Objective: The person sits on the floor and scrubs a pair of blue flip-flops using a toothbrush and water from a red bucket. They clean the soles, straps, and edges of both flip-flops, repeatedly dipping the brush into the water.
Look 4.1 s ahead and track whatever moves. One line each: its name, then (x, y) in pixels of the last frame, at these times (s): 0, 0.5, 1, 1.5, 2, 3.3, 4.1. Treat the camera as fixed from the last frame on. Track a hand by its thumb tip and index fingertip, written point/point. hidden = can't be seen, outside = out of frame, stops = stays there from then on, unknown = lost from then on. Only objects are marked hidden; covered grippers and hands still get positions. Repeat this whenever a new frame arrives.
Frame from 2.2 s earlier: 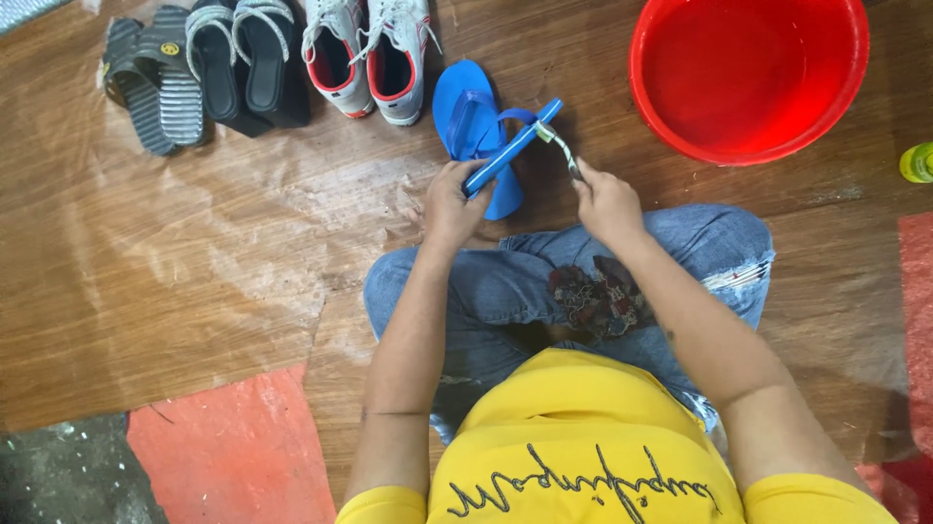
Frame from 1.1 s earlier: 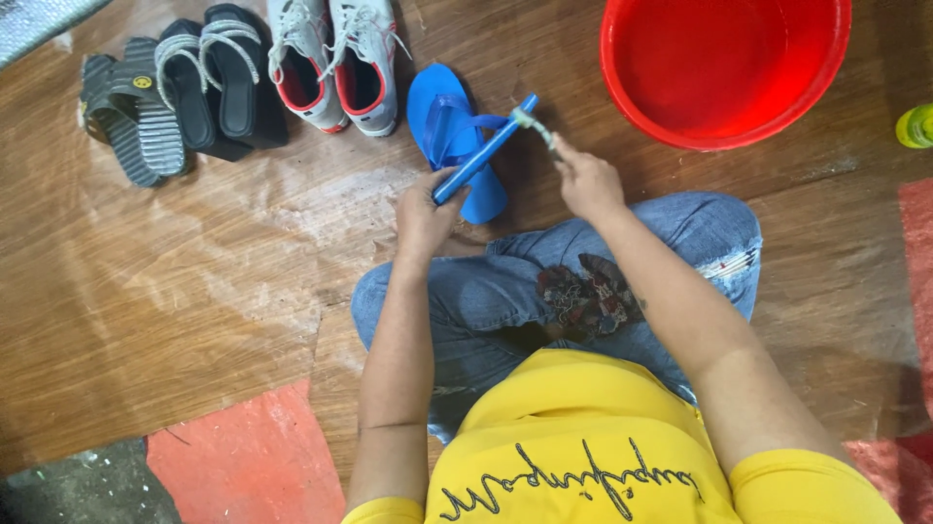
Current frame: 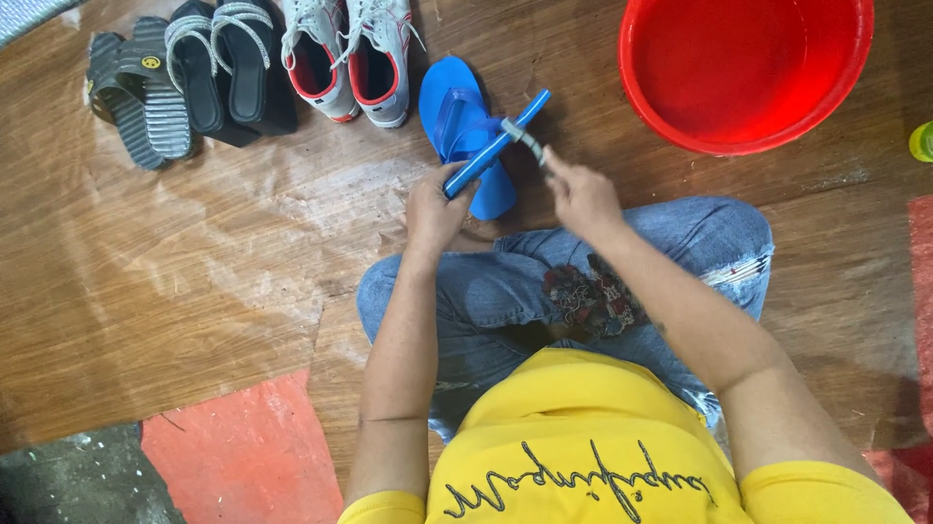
blue flip-flop: (497, 144) (497, 143) (500, 137) (558, 118) (553, 138) (524, 137) (512, 135)
toothbrush: (531, 143) (529, 142) (589, 98) (723, 55) (651, 98) (764, 73) (794, 133)
left hand: (475, 184)/(473, 164) (475, 184)/(471, 164) (473, 178)/(466, 158) (463, 178)/(458, 168) (520, 173)/(491, 122) (509, 161)/(499, 139) (498, 160)/(493, 138)
right hand: (551, 185)/(540, 154) (553, 186)/(542, 157) (594, 140)/(592, 114) (676, 71)/(678, 81) (567, 129)/(579, 93) (775, 102)/(765, 108) (791, 170)/(782, 170)

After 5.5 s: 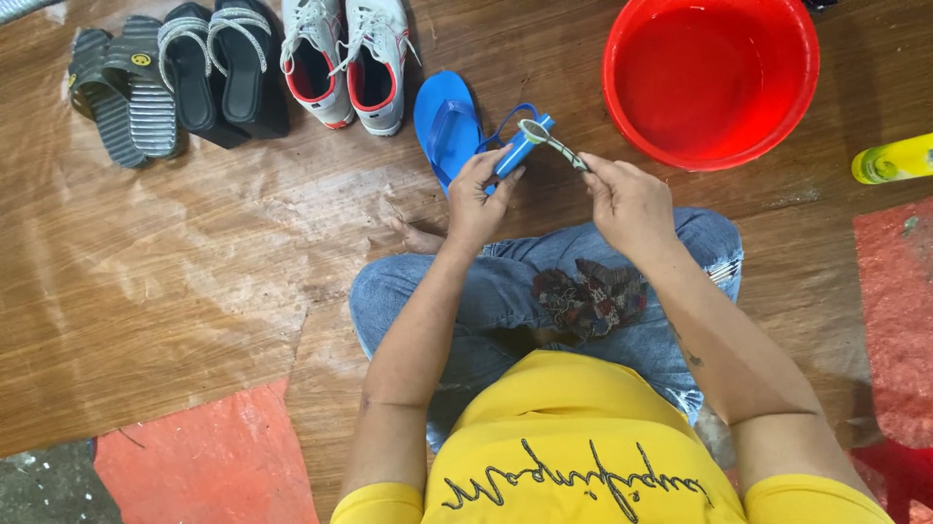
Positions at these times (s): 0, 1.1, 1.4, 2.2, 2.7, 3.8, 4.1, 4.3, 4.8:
blue flip-flop: (518, 148) (514, 147) (511, 149) (506, 150) (492, 172) (528, 135) stops
toothbrush: (558, 146) (527, 175) (550, 145) (554, 141) (533, 189) (545, 155) (537, 163) (544, 150) (538, 168)
left hand: (518, 167)/(513, 143) (512, 167)/(509, 151) (513, 165)/(507, 146) (496, 167)/(493, 148) (453, 207)/(462, 182) (518, 238)/(525, 212) stops
right hand: (588, 175)/(580, 161) (553, 200)/(547, 186) (566, 176)/(560, 166) (564, 178)/(558, 157) (556, 211)/(547, 195) (581, 174)/(569, 170) (574, 180)/(551, 176) (569, 171)/(556, 163) (567, 193)/(557, 179)

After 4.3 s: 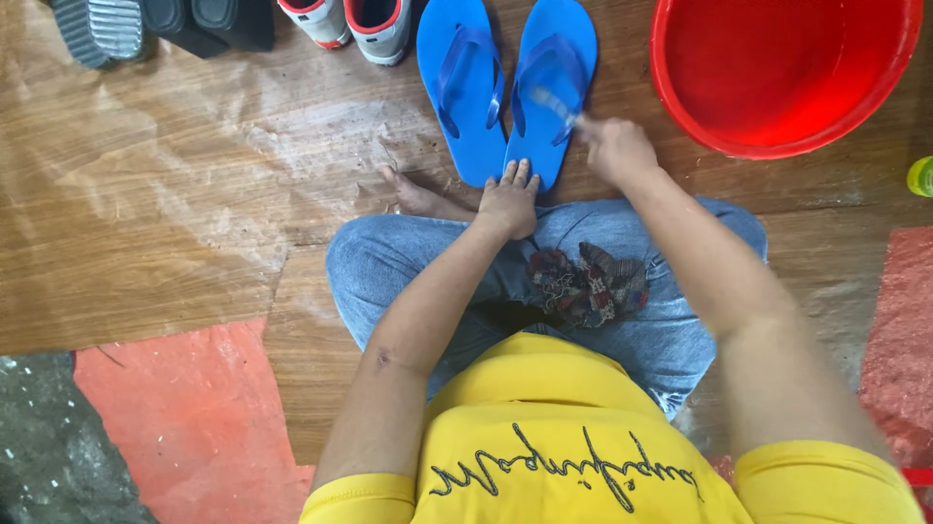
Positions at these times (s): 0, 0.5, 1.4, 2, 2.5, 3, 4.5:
blue flip-flop: (551, 90) (549, 91) (542, 83) (544, 82) (544, 82) (545, 80) (570, 80)
toothbrush: (564, 112) (554, 133) (546, 127) (537, 100) (548, 95) (541, 92) (564, 94)
left hand: (522, 209)/(536, 176) (523, 210)/(537, 175) (542, 203)/(539, 152) (542, 212)/(544, 159) stops
right hand: (589, 141)/(575, 130) (582, 168)/(574, 149) (567, 168)/(551, 139) (569, 142)/(547, 110) (570, 138)/(555, 107) (561, 132)/(548, 105) (583, 131)/(571, 102)

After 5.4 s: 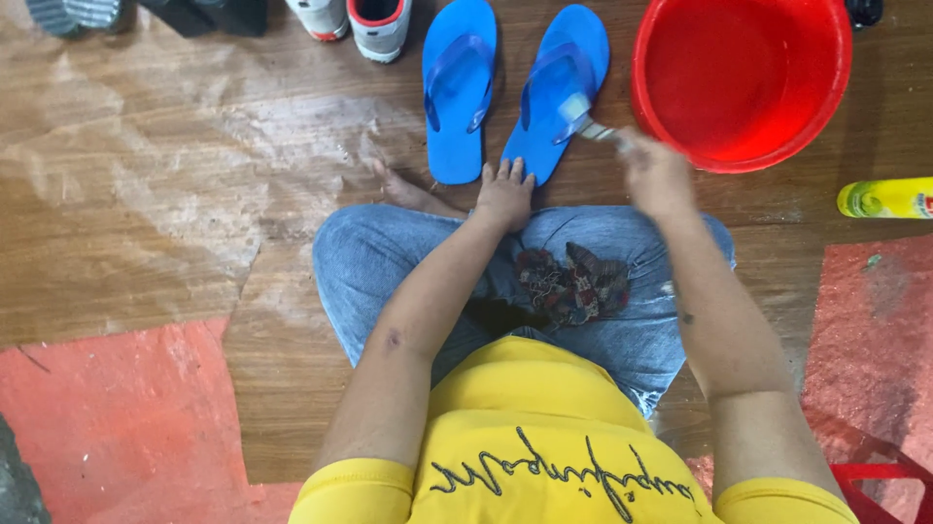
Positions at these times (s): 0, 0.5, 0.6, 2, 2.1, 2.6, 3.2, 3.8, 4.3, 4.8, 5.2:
blue flip-flop: (558, 95) (556, 90) (555, 88) (547, 73) (547, 69) (547, 65) (542, 63) (543, 63) (550, 63) stops
toothbrush: (596, 128) (706, 121) (697, 113) (674, 124) (663, 103) (531, 126) (528, 113) (514, 127) (529, 126) (552, 129) (552, 144)
left hand: (529, 207)/(531, 176) (539, 207)/(533, 172) (541, 205)/(532, 169) (543, 199)/(532, 169) (544, 199)/(531, 168) (545, 203)/(521, 154) (546, 205)/(522, 168) stops
right hand: (627, 155)/(618, 137) (713, 135)/(721, 128) (710, 127)/(711, 128) (696, 156)/(696, 174) (679, 143)/(675, 151) (554, 154)/(553, 148) (550, 145)/(552, 144) (545, 153)/(532, 138) (554, 153)/(536, 134) (577, 168)/(585, 172) (585, 188)/(584, 181)

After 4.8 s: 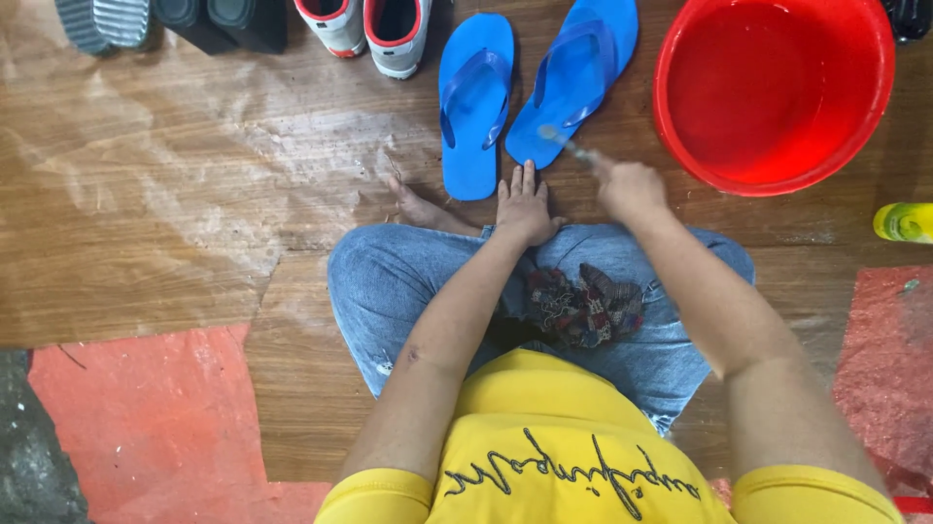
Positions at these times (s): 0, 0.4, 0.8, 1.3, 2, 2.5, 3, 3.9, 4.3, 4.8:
toothbrush: (571, 147) (572, 160) (573, 145) (543, 156) (602, 119) (581, 137) (544, 148) (577, 157) (575, 150) (578, 147)
right hand: (595, 188)/(604, 191) (603, 207)/(603, 198) (592, 176)/(603, 177) (572, 182)/(563, 170) (615, 158)/(610, 141) (598, 170)/(591, 155) (573, 179)/(559, 166) (602, 185)/(595, 173) (594, 175)/(589, 165) (599, 170)/(594, 164)

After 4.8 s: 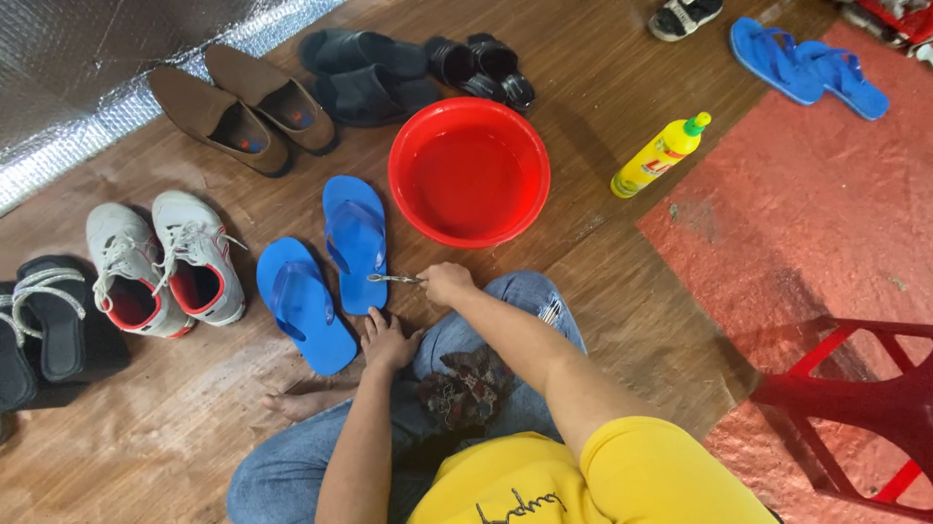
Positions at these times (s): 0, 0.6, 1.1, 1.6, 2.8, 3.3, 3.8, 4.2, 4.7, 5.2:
toothbrush: (398, 278) (381, 258) (365, 258) (370, 264) (355, 257) (353, 245) (351, 247) (352, 249) (419, 210) (457, 202)
left hand: (422, 332)/(393, 317) (421, 331)/(392, 318) (425, 334)/(394, 320) (409, 310)/(394, 300) (418, 323)/(381, 295) (417, 323)/(381, 294) (418, 323)/(381, 294) (419, 324)/(381, 294) (418, 321)/(380, 292) (407, 318)/(370, 298)
right hand: (423, 282)/(420, 280) (418, 269)/(401, 261) (398, 268)/(377, 255) (399, 284)/(386, 268) (382, 293)/(368, 262) (381, 266)/(365, 249) (378, 269)/(360, 252) (380, 269)/(363, 253) (445, 248)/(435, 219) (478, 225)/(474, 209)

